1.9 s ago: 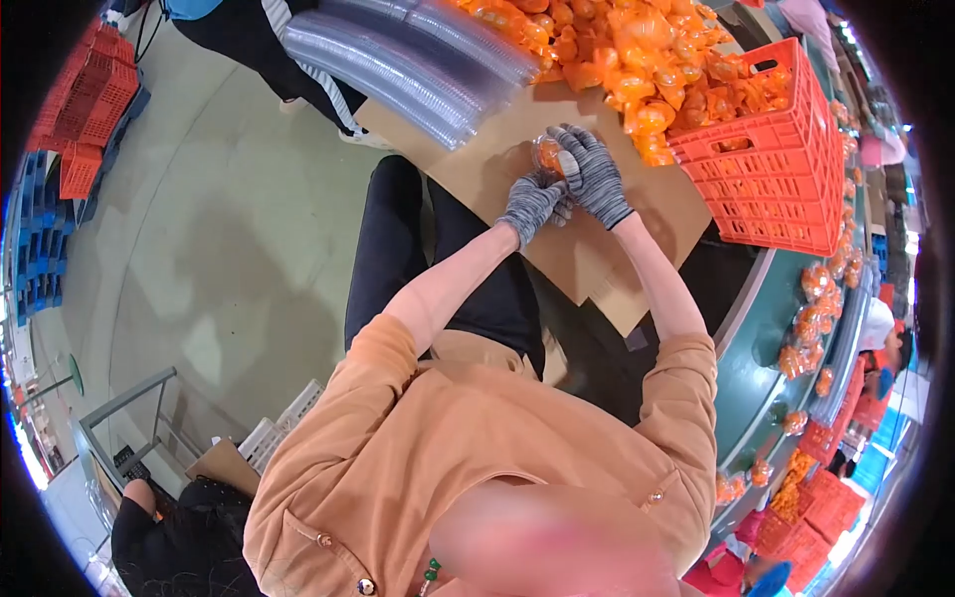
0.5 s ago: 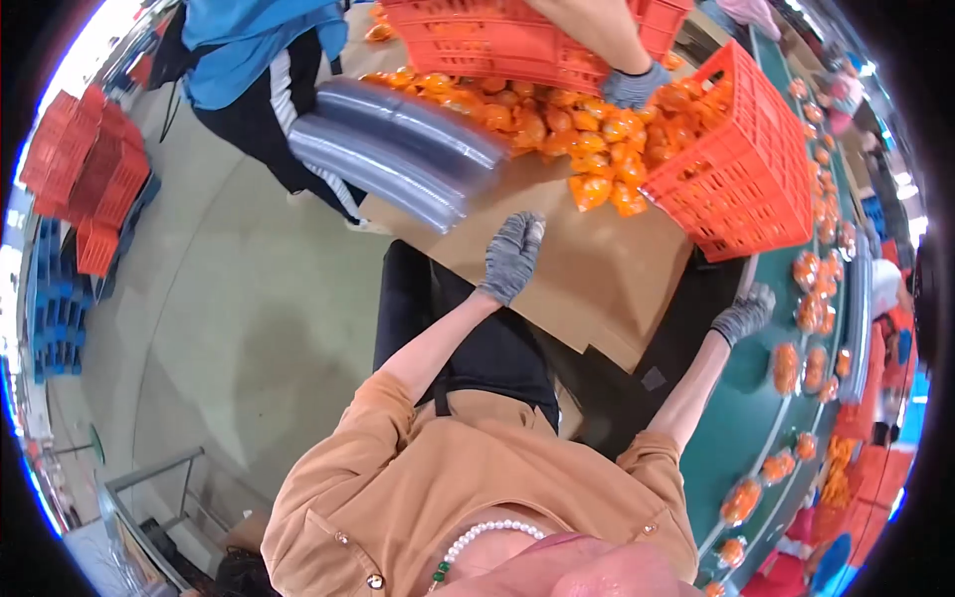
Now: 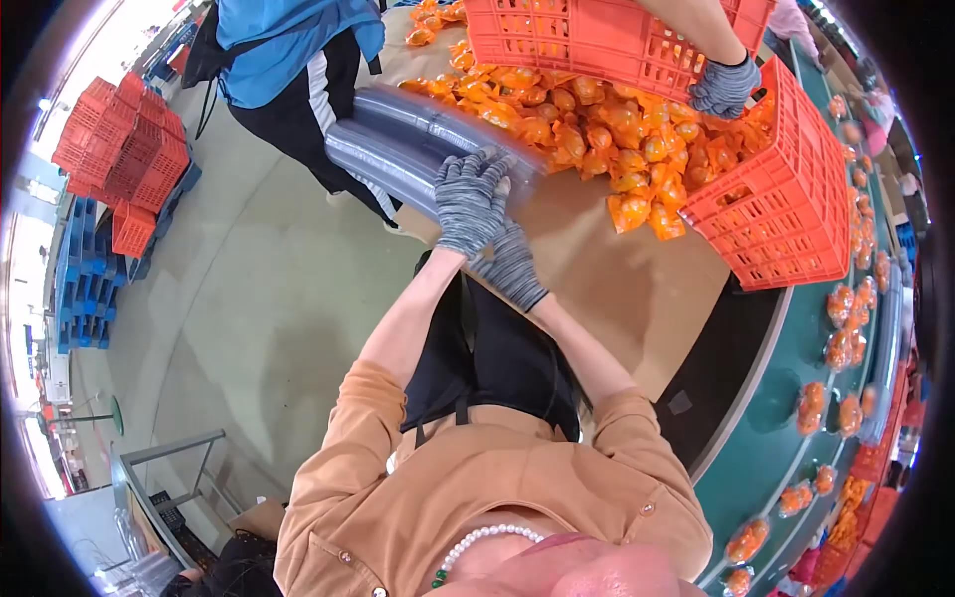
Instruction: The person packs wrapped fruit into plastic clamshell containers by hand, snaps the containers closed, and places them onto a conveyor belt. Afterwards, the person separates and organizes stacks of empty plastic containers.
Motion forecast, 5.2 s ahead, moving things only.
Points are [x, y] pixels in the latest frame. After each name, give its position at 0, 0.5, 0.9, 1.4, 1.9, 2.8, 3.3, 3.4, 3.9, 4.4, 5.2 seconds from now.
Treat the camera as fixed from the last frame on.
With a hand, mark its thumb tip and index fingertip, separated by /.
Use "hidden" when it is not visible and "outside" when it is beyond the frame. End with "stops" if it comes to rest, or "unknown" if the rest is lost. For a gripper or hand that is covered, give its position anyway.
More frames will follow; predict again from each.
open empty clear clamshell: hidden hidden [564, 213] [665, 191] [657, 177] [619, 249] [615, 236] [621, 239] [624, 213] [622, 209] [624, 224]
left hand: [506, 185]/[510, 162] [510, 181]/[508, 156] [508, 185]/[511, 155] [649, 216]/[649, 166] [651, 205]/[649, 156] [605, 249]/[596, 220] [599, 217]/[604, 210] [607, 215]/[617, 210] [601, 196]/[618, 197] [584, 180]/[604, 181] [625, 205]/[640, 208]
right hand: [472, 246]/[481, 226] [491, 246]/[491, 234] [608, 209]/[598, 201] [700, 182]/[685, 168] [706, 198]/[689, 189] [600, 272]/[602, 265] [651, 211]/[656, 198] [677, 142]/[694, 121] [658, 109]/[674, 95] [629, 105]/[639, 79] [639, 123]/[642, 98]

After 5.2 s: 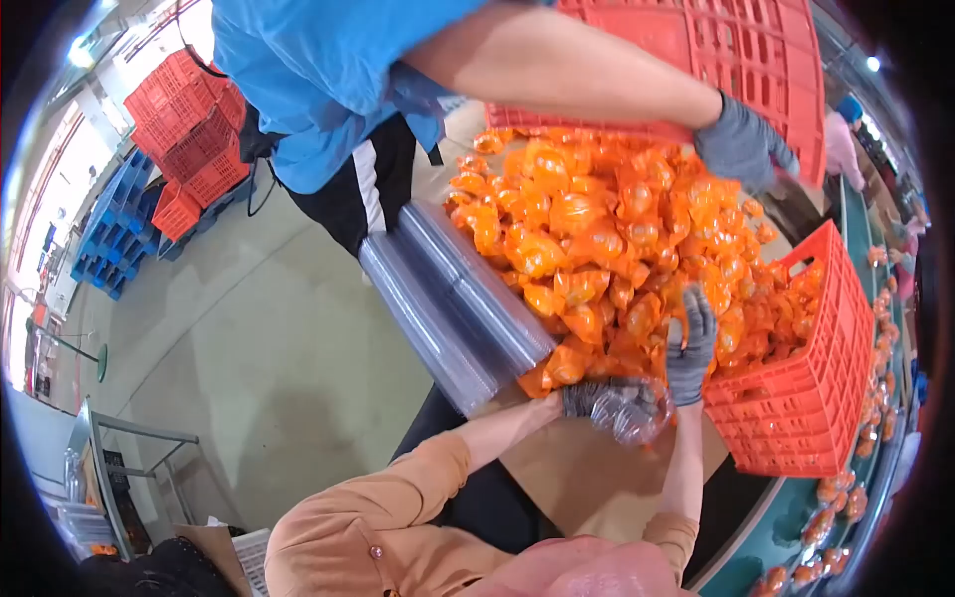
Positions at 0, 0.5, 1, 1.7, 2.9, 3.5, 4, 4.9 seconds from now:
open empty clear clamshell: [631, 412] [629, 463] [592, 492] [579, 505] hidden hidden hidden hidden
large stack of clear clamshells: [460, 310] [460, 310] [460, 310] [448, 380] [476, 402] [462, 409] [441, 370] [449, 266]
left hand: [638, 394]/[652, 397] [628, 431]/[642, 423] [598, 452]/[612, 452] [606, 483]/[614, 478] [435, 371]/[443, 364] [403, 392]/[420, 385] [377, 385]/[396, 376] [401, 249]/[416, 253]
right hand: [676, 320]/[688, 294] [697, 364]/[690, 351] [566, 422]/[567, 400] [432, 365]/[423, 330] [515, 394]/[517, 381] [435, 456]/[493, 428] [435, 412]/[463, 389] [453, 248]/[462, 245]

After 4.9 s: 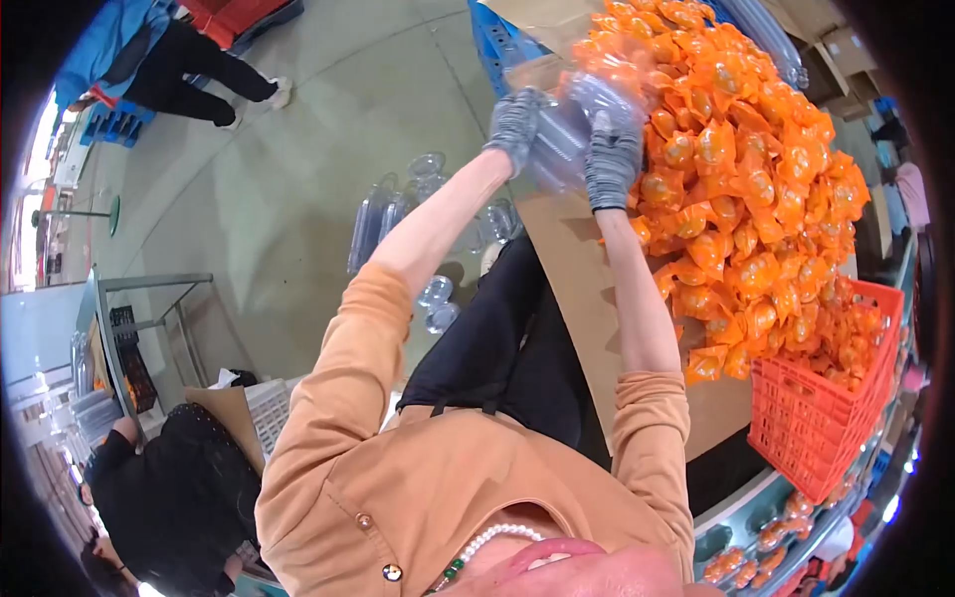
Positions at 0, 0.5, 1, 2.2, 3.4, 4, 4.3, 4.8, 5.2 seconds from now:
large stack of clear clamshells: [575, 127] [567, 88] [564, 108] [560, 121] stops
stack of clear clamshells: [378, 224] [378, 224] [378, 224] [378, 224] [378, 224] [374, 234] [372, 223] [378, 42] outside
left hand: [531, 92]/[545, 101] [526, 47]/[534, 61] [507, 65]/[528, 67] [666, 407]/[660, 365] [359, 277]/[359, 298] [357, 243]/[370, 245] [366, 229]/[364, 230] [364, 62]/[358, 61] outside
right hand: [600, 113]/[607, 112] [602, 82]/[611, 81] [610, 122]/[618, 126] [724, 459]/[732, 451] [408, 217]/[414, 199] [371, 219]/[376, 217] [374, 216]/[377, 208] [369, 26]/[367, 15] outside

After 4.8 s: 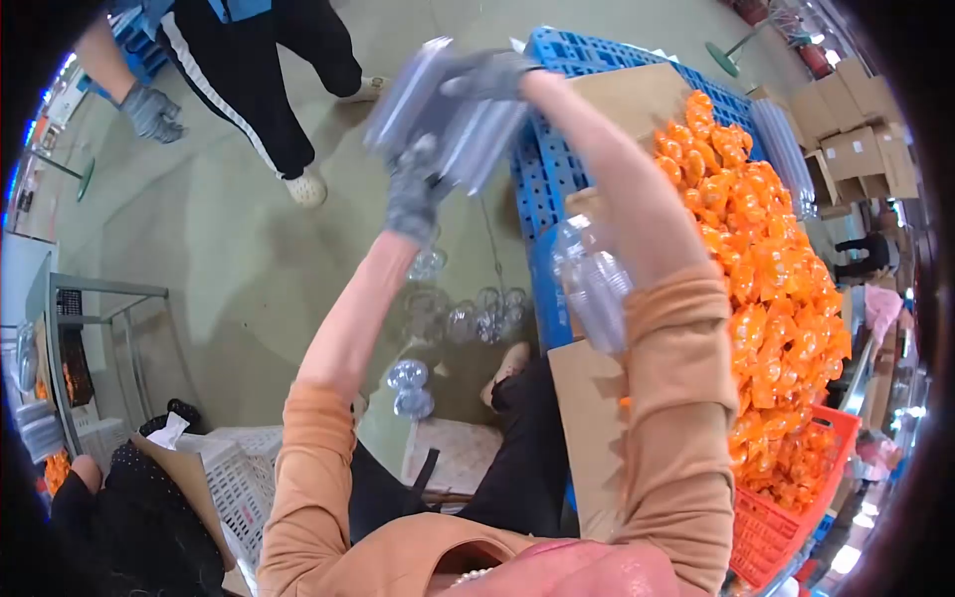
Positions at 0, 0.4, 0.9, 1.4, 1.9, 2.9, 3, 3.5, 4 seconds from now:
stack of clear clamshells: [445, 116] [623, 106] [621, 116] stops
small stack of clear clamshells: [410, 388] [410, 388] [410, 388] [410, 388] [411, 386] [425, 380] [428, 377] [417, 333] [420, 407]
open empty clear clamshell: [470, 319] [470, 319] [470, 319] [470, 319] [476, 326] [447, 348] [445, 360] hidden hidden
left hand: [430, 145]/[416, 133] [624, 123]/[601, 99] [414, 231]/[412, 227] [403, 402]/[376, 404] [412, 389]/[391, 380] [415, 380]/[405, 376] [416, 375]/[404, 372] [396, 336]/[394, 328] [395, 374]/[415, 368]
right hand: [447, 96]/[443, 76] [654, 93]/[655, 92] [435, 159]/[445, 150] [442, 321]/[450, 315] [484, 330]/[504, 311] [438, 362]/[443, 357] [442, 367]/[447, 361] [431, 365]/[423, 357] [443, 467]/[427, 454]

